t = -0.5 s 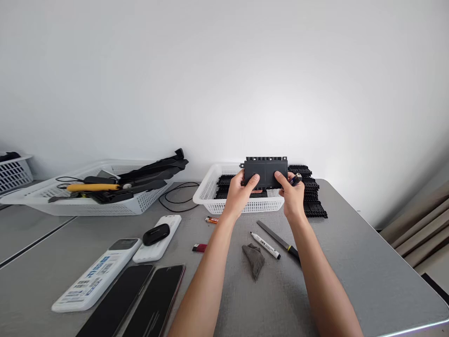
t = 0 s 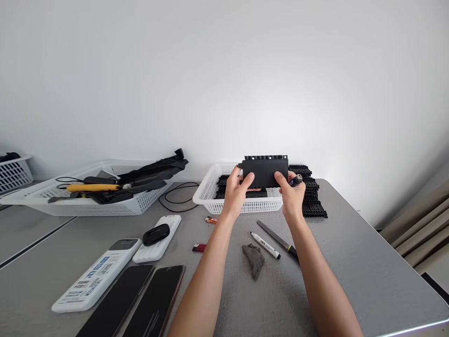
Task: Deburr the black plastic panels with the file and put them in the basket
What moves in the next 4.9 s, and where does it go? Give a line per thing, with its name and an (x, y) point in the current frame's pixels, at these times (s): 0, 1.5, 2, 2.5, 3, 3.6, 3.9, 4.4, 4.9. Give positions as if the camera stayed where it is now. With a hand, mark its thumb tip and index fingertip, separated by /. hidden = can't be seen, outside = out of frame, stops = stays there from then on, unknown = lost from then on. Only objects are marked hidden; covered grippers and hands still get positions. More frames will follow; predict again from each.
black plastic panel: (265, 172) (260, 167) (265, 164) (276, 168) (280, 171) stops
blue lighter: (296, 181) (292, 175) (271, 189) stops
left hand: (256, 173)/(253, 166) (253, 176)/(245, 170) (257, 177)/(249, 165) (262, 180)/(257, 167) (263, 181)/(260, 168) stops
right hand: (278, 174)/(278, 178) (288, 170)/(285, 179) (272, 172)/(269, 190) (270, 179)/(270, 196) (271, 178)/(270, 197) (269, 182)/(271, 198) stops

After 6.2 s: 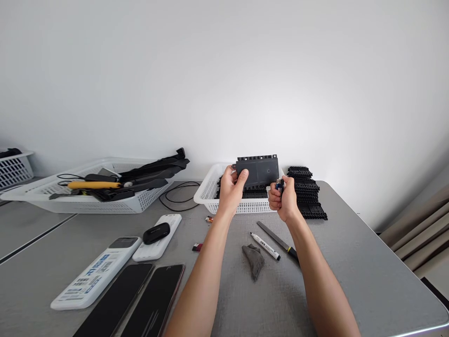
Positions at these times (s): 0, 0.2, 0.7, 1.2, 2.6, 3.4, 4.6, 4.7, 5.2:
black plastic panel: (257, 171) (258, 171) (264, 171) (264, 171) (261, 173) (275, 181) (255, 176) stops
blue lighter: (279, 188) (279, 188) (277, 189) (277, 189) (269, 244) stops
metal file with yellow and black handle: (285, 245) (285, 245) (285, 245) (285, 245) (285, 245) (285, 245) (327, 192) (319, 179) (273, 182)
left hand: (248, 170)/(244, 167) (250, 171)/(245, 167) (255, 176)/(247, 164) (255, 177)/(249, 165) (253, 179)/(243, 174) (257, 176)/(256, 167) (250, 175)/(240, 172) stops
right hand: (280, 177)/(281, 193) (278, 177)/(280, 194) (277, 180)/(279, 195) (276, 182)/(278, 195) (294, 189)/(279, 196) (292, 187)/(294, 195) (324, 201)/(317, 204) (320, 182)/(313, 192) (274, 180)/(288, 194)

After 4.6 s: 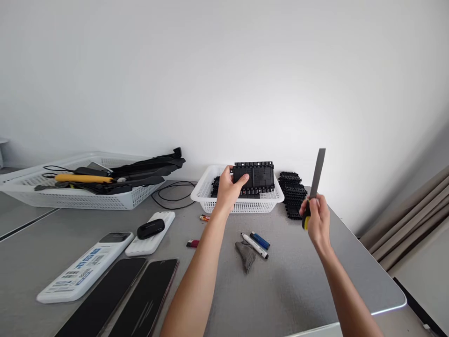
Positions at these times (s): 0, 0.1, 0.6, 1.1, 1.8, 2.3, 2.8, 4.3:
metal file with yellow and black handle: (314, 192) (307, 181) (269, 182) (266, 182) (286, 179) (287, 181) (276, 181) (268, 185)
right hand: (311, 199)/(305, 203) (308, 184)/(302, 192) (270, 180)/(281, 194) (269, 182)/(284, 193) (283, 178)/(294, 191) (284, 177)/(295, 191) (276, 179)/(289, 193) (267, 182)/(282, 194)

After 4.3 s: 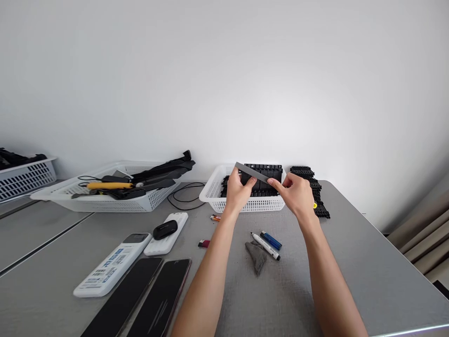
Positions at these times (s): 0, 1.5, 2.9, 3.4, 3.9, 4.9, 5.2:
black plastic panel: (262, 180) (266, 184) (259, 177) (273, 186) (262, 183) (259, 179) (256, 179)
metal file with yellow and black handle: (272, 183) (295, 174) (287, 182) (300, 175) (289, 177) (264, 179) (271, 177)
left hand: (256, 177)/(249, 169) (262, 180)/(255, 174) (242, 165)/(241, 169) (267, 183)/(264, 173) (260, 179)/(255, 170) (255, 178)/(251, 172) (253, 178)/(246, 172)
right hand: (271, 179)/(289, 191) (281, 174)/(286, 176) (273, 182)/(278, 183) (283, 172)/(290, 176) (289, 167)/(283, 186) (265, 176)/(268, 200) (272, 175)/(275, 195)

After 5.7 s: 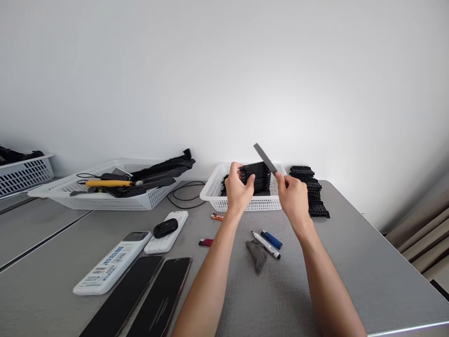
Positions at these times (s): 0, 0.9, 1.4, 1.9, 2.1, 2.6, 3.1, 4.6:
black plastic panel: (255, 178) (253, 177) (256, 177) (256, 177) (257, 178) (258, 183) (272, 191) (263, 177)
metal file with yellow and black handle: (277, 175) (280, 177) (267, 182) (273, 180) (269, 182) (287, 179) (292, 179) (274, 185)
left hand: (254, 176)/(246, 170) (250, 176)/(244, 170) (253, 176)/(247, 169) (252, 177)/(247, 170) (253, 177)/(248, 170) (253, 177)/(254, 165) (267, 185)/(266, 182) (261, 177)/(252, 168)
right hand: (279, 174)/(282, 193) (280, 174)/(283, 194) (266, 178)/(271, 203) (271, 177)/(276, 200) (270, 178)/(275, 201) (283, 171)/(281, 185) (279, 176)/(282, 179) (269, 180)/(284, 191)

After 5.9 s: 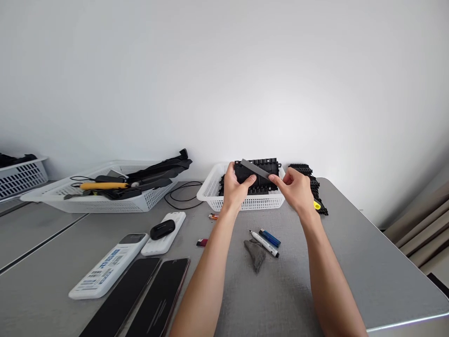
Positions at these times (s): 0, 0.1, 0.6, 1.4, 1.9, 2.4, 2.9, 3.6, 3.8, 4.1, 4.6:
black plastic panel: (257, 175) (254, 174) (254, 175) (252, 175) (252, 175) (265, 181) (260, 183) (257, 172) (263, 175) (264, 189) (257, 181)
metal file with yellow and black handle: (276, 181) (284, 178) (284, 177) (291, 176) (293, 177) (289, 175) (299, 176) (292, 182) (297, 180) (292, 178) (265, 183)
left hand: (257, 175)/(246, 164) (254, 175)/(242, 164) (254, 175)/(243, 165) (253, 175)/(242, 165) (252, 176)/(241, 165) (263, 182)/(256, 170) (259, 175)/(249, 168) (246, 167)/(244, 168) (259, 177)/(256, 172) (264, 180)/(261, 176) (257, 176)/(253, 167)
right hand: (272, 175)/(291, 187) (279, 173)/(296, 185) (280, 172)/(296, 185) (285, 171)/(300, 184) (289, 170)/(303, 184) (272, 173)/(285, 172) (280, 175)/(286, 179) (276, 175)/(280, 175) (278, 173)/(286, 175) (277, 173)/(279, 177) (263, 179)/(272, 198)

